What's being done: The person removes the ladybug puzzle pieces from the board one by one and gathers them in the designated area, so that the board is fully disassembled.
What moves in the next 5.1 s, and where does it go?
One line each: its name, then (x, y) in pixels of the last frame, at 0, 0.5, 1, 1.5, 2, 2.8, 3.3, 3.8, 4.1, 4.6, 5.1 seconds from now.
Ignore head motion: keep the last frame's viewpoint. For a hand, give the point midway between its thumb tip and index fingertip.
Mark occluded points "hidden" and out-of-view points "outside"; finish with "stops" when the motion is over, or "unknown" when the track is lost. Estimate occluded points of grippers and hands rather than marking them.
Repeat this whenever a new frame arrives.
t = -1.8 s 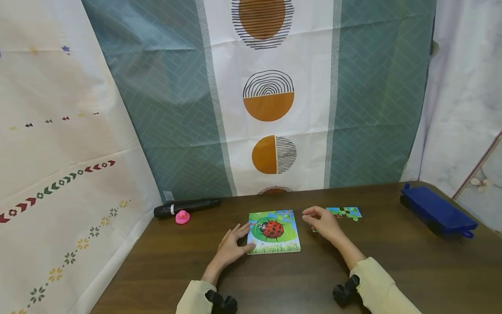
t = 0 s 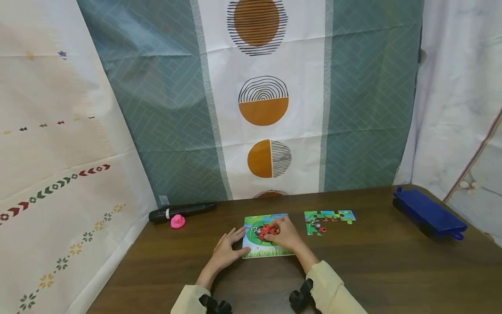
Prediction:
red black-spotted puzzle piece: (267, 232) (266, 232) (266, 231) (267, 228) (267, 228) (267, 228) (266, 224) (282, 211) (313, 208) (335, 224) (334, 228)
right hand: (264, 233) (266, 231) (265, 231) (266, 230) (268, 235) (268, 239) (266, 232) (282, 211) (311, 207) (333, 216) (332, 224)

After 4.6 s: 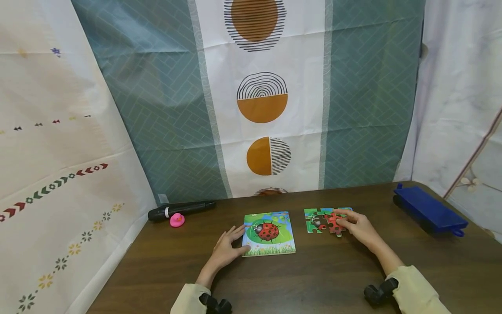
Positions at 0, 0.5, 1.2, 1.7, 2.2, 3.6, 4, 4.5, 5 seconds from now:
right hand: (333, 214) (332, 221) (332, 223) (333, 223) (308, 221) (273, 231) stops

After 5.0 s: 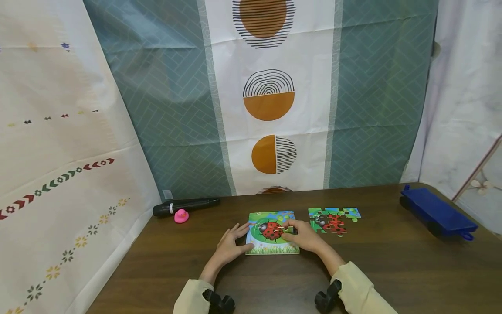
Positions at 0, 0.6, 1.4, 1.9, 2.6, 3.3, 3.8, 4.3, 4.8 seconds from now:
green and red puzzle edge piece: (286, 229) (286, 227) (286, 223) (299, 212) (353, 214) (357, 223) stops
right hand: (279, 234) (280, 234) (282, 226) (299, 211) (352, 210) (356, 219) stops

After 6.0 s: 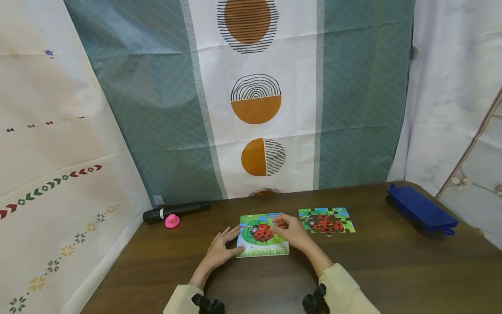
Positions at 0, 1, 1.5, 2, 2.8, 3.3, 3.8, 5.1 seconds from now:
green and white grassy corner piece: (247, 249) (247, 249) (246, 248) (246, 246) (249, 239) (269, 229) (301, 233) (309, 242)
right hand: (270, 226) (249, 244) (247, 247) (248, 244) (249, 235) (271, 224) (301, 227) (310, 240)

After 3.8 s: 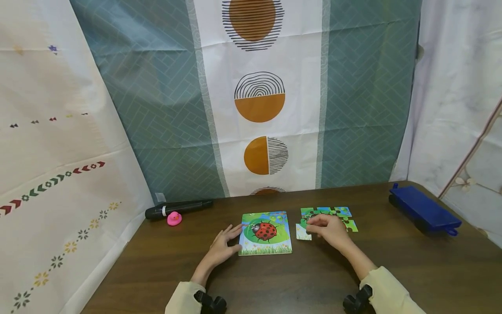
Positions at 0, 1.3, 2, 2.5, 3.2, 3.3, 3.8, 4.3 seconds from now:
green and white grassy corner piece: (304, 232) (312, 241) stops
pale grassy puzzle edge piece: (266, 248) (266, 248) (266, 248) (266, 248) (266, 248) (263, 247) (264, 245) (272, 233)
right hand: (304, 226) (313, 239) (310, 234) (269, 239) (263, 245) (263, 245) (263, 240) (274, 227)

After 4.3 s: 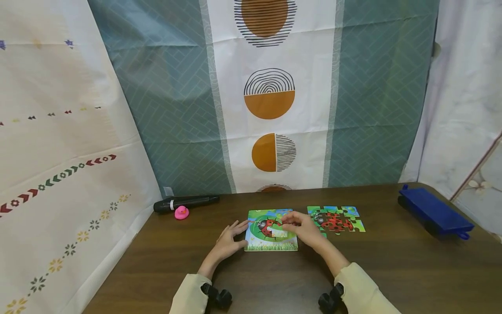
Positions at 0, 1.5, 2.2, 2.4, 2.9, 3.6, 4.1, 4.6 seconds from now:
pale grassy puzzle edge piece: (278, 230) (339, 241) stops
light green grassy corner piece: (289, 245) (289, 245) (289, 245) (289, 245) (289, 245) (289, 245) (289, 245) (288, 235)
right hand: (281, 225) (340, 237) (341, 237) (340, 237) (334, 233) (281, 233) (281, 239) (282, 233)

